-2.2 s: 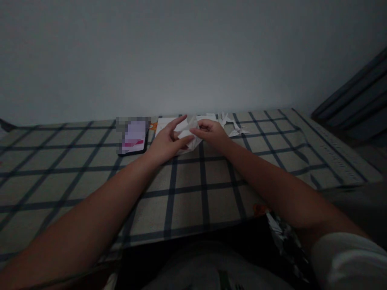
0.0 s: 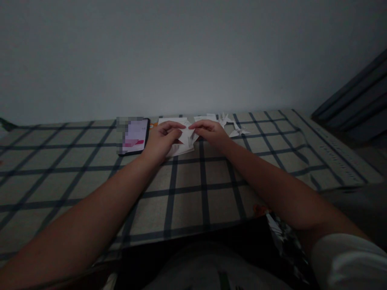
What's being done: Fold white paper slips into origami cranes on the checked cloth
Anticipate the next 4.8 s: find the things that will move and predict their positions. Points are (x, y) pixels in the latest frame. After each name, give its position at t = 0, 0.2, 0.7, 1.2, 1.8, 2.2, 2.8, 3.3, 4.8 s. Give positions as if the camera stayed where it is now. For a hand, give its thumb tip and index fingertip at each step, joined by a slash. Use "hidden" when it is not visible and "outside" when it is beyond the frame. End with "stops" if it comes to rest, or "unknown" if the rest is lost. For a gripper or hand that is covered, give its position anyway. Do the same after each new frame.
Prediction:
partly folded white paper slip: (189, 135) (188, 134) (187, 131) (188, 135) (187, 131) (189, 130) (188, 135) (186, 134) (180, 133)
left hand: (183, 133)/(184, 129) (184, 131)/(184, 130) (190, 132)/(186, 126) (191, 131)/(187, 136) (193, 137)/(189, 132) (195, 145)/(193, 127) (189, 129)/(185, 133) (188, 128)/(183, 131) (177, 131)/(176, 119)
right hand: (193, 130)/(190, 129) (193, 129)/(190, 133) (189, 131)/(194, 130) (188, 131)/(196, 134) (190, 127)/(196, 135) (191, 124)/(195, 133) (189, 129)/(194, 138) (187, 131)/(194, 137) (185, 145)/(184, 140)

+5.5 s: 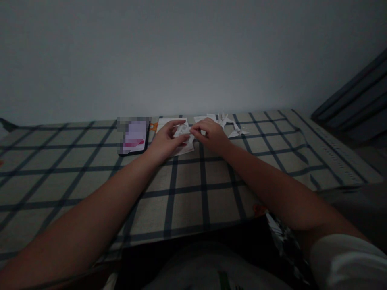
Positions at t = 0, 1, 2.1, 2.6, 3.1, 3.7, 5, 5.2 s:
partly folded white paper slip: (184, 132) (187, 137) (182, 131) (182, 131) (185, 134) (184, 135) (187, 137) (187, 141)
left hand: (191, 137)/(187, 124) (190, 135)/(189, 134) (183, 126)/(184, 130) (185, 128)/(184, 131) (189, 130)/(188, 136) (190, 133)/(188, 132) (193, 136)/(191, 136) (193, 138)/(191, 140)
right hand: (190, 131)/(191, 134) (190, 132)/(194, 136) (192, 127)/(186, 127) (190, 133)/(185, 130) (188, 136)/(191, 131) (189, 134)/(191, 135) (193, 130)/(192, 132) (191, 134)/(188, 134)

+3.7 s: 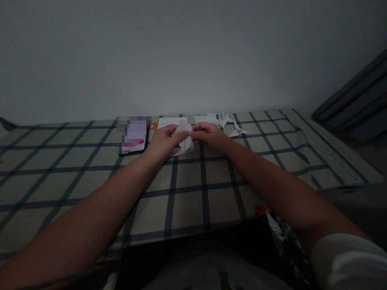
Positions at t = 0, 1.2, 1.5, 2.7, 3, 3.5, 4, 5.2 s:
partly folded white paper slip: (184, 135) (187, 137) (188, 140) (189, 143) (188, 144) (191, 144) (184, 134) (186, 136)
left hand: (190, 132)/(189, 132) (193, 136)/(191, 135) (194, 138)/(191, 139) (190, 133)/(189, 138) (190, 133)/(189, 139) (194, 134)/(192, 141) (187, 130)/(186, 134) (192, 136)/(190, 134)

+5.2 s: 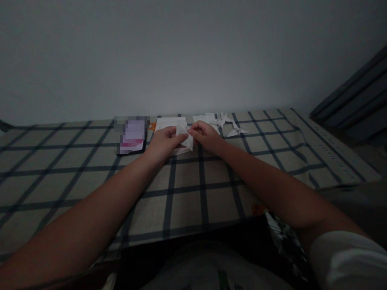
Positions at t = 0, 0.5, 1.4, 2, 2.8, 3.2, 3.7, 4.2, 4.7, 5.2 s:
partly folded white paper slip: (184, 135) (181, 134) (179, 132) (179, 132) (177, 132) (184, 139) (188, 140) (187, 144) (189, 148) (189, 152)
left hand: (190, 135)/(188, 134) (187, 133)/(186, 127) (184, 129)/(179, 119) (185, 130)/(175, 113) (182, 128)/(174, 114) (191, 141)/(188, 140) (187, 133)/(185, 134) (186, 135)/(184, 137) (189, 137)/(185, 141) (190, 143)/(184, 148)
right hand: (187, 131)/(191, 133) (188, 132)/(189, 126) (184, 132)/(189, 140) (184, 134)/(188, 142) (181, 140)/(189, 146) (187, 133)/(187, 134) (188, 130)/(192, 135) (190, 130)/(192, 136) (188, 133)/(190, 137) (187, 134)/(187, 138)

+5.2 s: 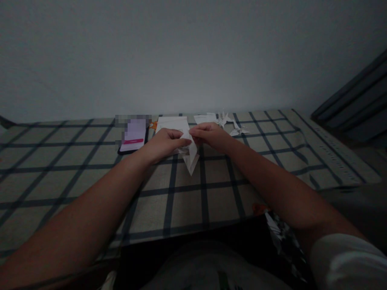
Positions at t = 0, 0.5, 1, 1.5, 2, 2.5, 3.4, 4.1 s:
partly folded white paper slip: (190, 151) (190, 153) (190, 154) (191, 153) (188, 143) (186, 142) stops
left hand: (192, 142)/(185, 147) (192, 145)/(186, 147) (193, 147)/(189, 150) (193, 139)/(190, 144) (185, 130)/(184, 134) (186, 131)/(185, 135) (186, 131)/(186, 135) (181, 123)/(184, 130)

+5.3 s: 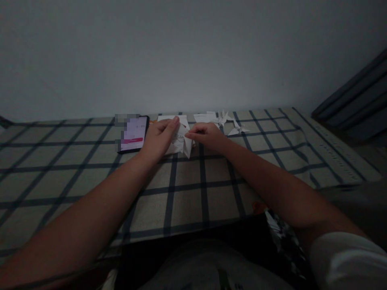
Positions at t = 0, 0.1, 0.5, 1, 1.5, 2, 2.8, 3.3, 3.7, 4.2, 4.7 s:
partly folded white paper slip: (183, 139) (185, 138) (183, 131) (185, 123) (188, 126) (187, 131) (192, 127) (193, 127) (192, 131) (189, 133) (188, 132)
left hand: (181, 121)/(183, 129) (187, 125)/(185, 127) (187, 130)/(186, 126) (179, 119)/(185, 123) (182, 121)/(188, 125) (192, 130)/(190, 133) (188, 126)/(191, 132) (186, 123)/(191, 131) (189, 128)/(190, 132) (190, 129)/(186, 132) (190, 129)/(183, 131)
right hand: (185, 135)/(190, 138) (186, 132)/(190, 136) (187, 130)/(187, 130) (190, 125)/(194, 126) (192, 126)/(196, 126) (188, 130)/(193, 130) (191, 127)/(195, 128) (191, 126)/(196, 130) (189, 129)/(196, 131) (190, 127)/(195, 132) (189, 127)/(191, 130)

